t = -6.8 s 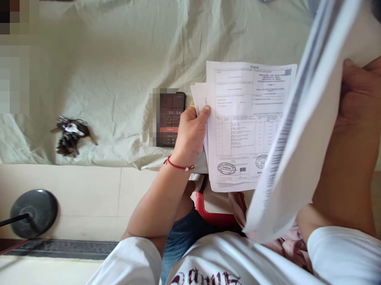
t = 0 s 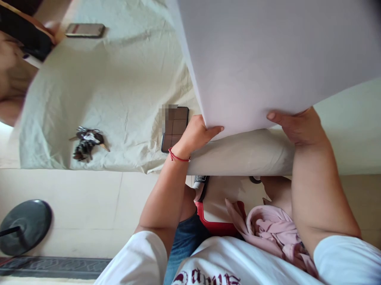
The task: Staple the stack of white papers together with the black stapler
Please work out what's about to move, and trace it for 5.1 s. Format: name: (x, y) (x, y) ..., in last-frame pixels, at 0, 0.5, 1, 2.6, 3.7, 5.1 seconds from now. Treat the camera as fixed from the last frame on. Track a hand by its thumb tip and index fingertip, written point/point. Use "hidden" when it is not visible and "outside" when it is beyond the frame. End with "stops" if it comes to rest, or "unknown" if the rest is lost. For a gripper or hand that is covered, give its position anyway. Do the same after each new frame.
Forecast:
stack of white papers: (265, 59) (258, 59) (237, 68) (241, 64) (243, 67) (267, 137)
right hand: (266, 117)/(276, 85) (263, 120)/(269, 91) (282, 90)/(271, 107) unknown

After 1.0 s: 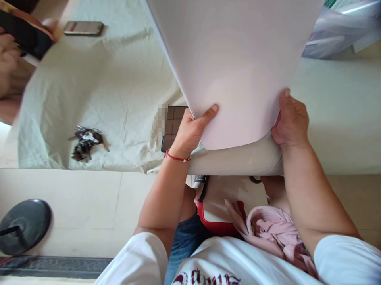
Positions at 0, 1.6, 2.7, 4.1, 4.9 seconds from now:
stack of white papers: (237, 67) (241, 64) (243, 67) (267, 137) (257, 159)
left hand: (221, 104)/(218, 104) (222, 105)/(215, 104) (226, 117)/(219, 104) (238, 123)/(231, 142) (229, 121)/(227, 132)

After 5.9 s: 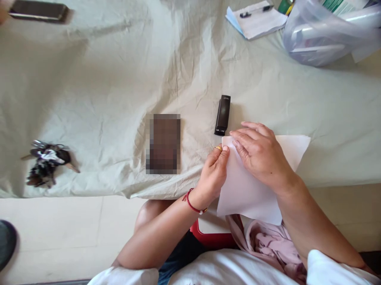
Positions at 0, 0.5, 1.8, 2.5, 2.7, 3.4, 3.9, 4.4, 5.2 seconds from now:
stack of white papers: (253, 184) (252, 184) (239, 181) (238, 176) (238, 174) (235, 177) (234, 187) (248, 161) (240, 154)
left hand: (230, 144)/(234, 150) (231, 144)/(235, 153) (210, 143)/(212, 153) (208, 143)/(206, 152) (207, 143)/(205, 151) (209, 141)/(212, 150) (219, 148)/(215, 159) (230, 137)/(223, 150) (202, 121)/(202, 134)
right hand: (236, 140)/(228, 135) (233, 137)/(229, 143) (225, 129)/(224, 109) (228, 125)/(223, 111) (232, 121)/(224, 109) (233, 135)/(214, 121) (236, 128)/(221, 117) (329, 88)/(314, 93) (260, 131)/(259, 117)

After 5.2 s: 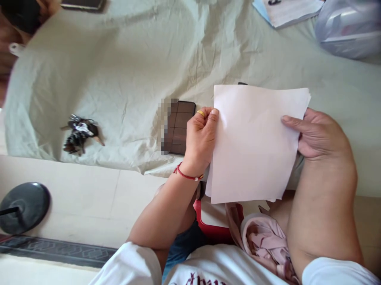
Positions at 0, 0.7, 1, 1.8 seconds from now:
stack of white papers: (255, 142) (264, 131) (260, 130) (262, 129)
left hand: (220, 104)/(218, 118) (245, 125)/(238, 126) (230, 115)/(226, 118) (226, 118)/(226, 121)
right hand: (281, 119)/(280, 108) (293, 112)/(302, 101) (288, 120)/(296, 109) (291, 110)/(297, 102)

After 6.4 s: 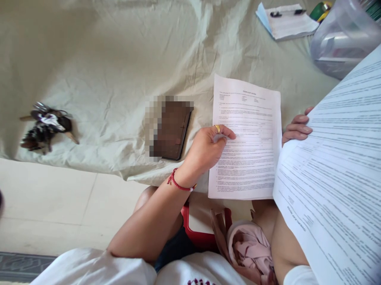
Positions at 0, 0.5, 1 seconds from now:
stack of white papers: (262, 146) (262, 146) (275, 137)

